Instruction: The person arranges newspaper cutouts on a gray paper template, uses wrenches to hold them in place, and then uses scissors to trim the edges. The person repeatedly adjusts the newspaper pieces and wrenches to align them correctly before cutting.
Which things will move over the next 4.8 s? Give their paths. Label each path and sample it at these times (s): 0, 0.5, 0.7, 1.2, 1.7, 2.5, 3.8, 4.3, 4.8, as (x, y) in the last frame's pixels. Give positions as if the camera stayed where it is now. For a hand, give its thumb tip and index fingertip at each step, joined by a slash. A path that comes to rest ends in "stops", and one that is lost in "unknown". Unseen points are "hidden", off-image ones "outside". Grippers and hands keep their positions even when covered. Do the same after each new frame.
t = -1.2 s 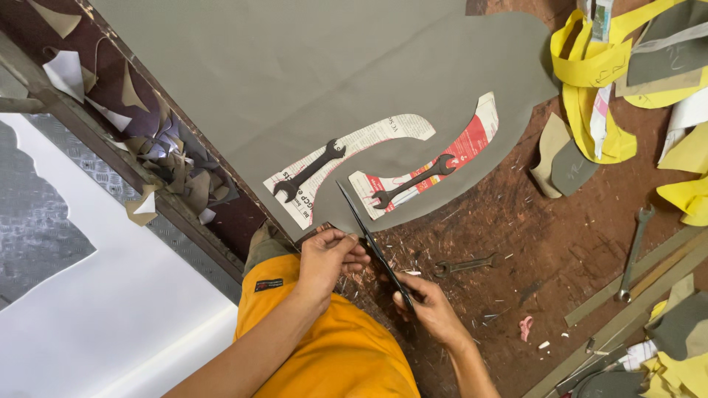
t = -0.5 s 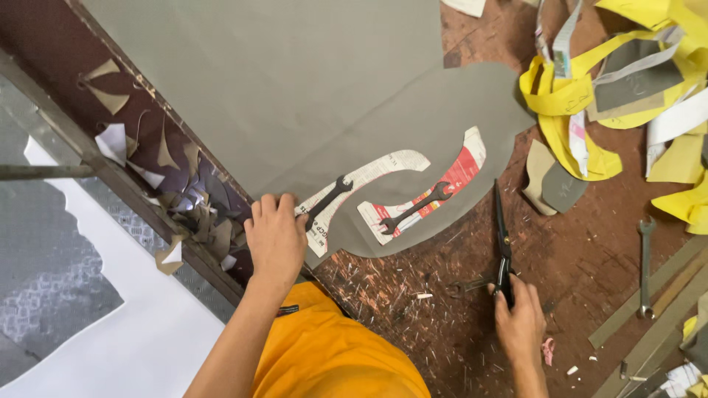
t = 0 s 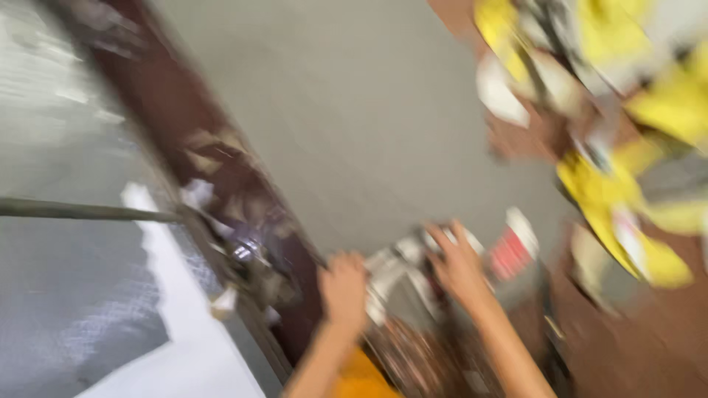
black scissors: (551, 329) (551, 329) (551, 329) (551, 329) (557, 326) (395, 379) (375, 358) (387, 355) (396, 351)
white curved newspaper cutout: (400, 254) (404, 244) (408, 236) (409, 223) (421, 230) stops
short black wrench: (380, 260) (384, 254) (385, 251) (388, 236) (395, 251) stops
left hand: (352, 277)/(349, 263) (362, 260)/(360, 241) (359, 263)/(361, 250) (376, 257)/(385, 245) (409, 323)/(431, 310) (406, 308)/(437, 309) stops
right hand: (430, 255)/(430, 228) (417, 232)/(413, 223) (423, 230)/(421, 225) (510, 258)/(515, 246) (539, 374)/(564, 355) outside/(355, 394) (344, 372)/(347, 360) (351, 375)/(360, 360) (365, 365)/(365, 357)

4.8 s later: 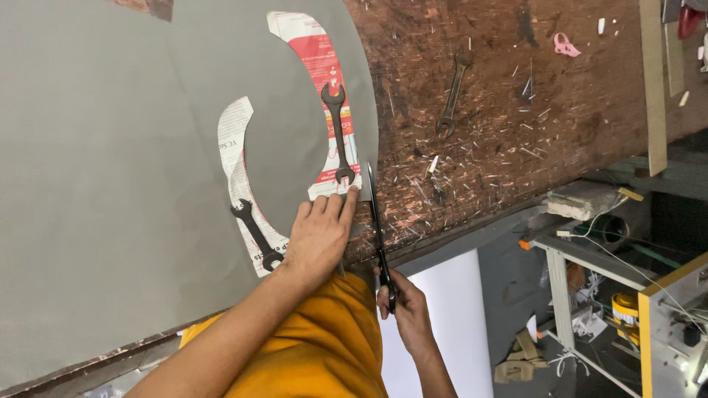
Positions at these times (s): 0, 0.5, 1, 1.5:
black scissors: (379, 245) (381, 234) (380, 217) (379, 206)
right hand: (380, 285)/(375, 271) (382, 275)/(377, 261) (383, 260)/(376, 246) (385, 251)/(377, 239)

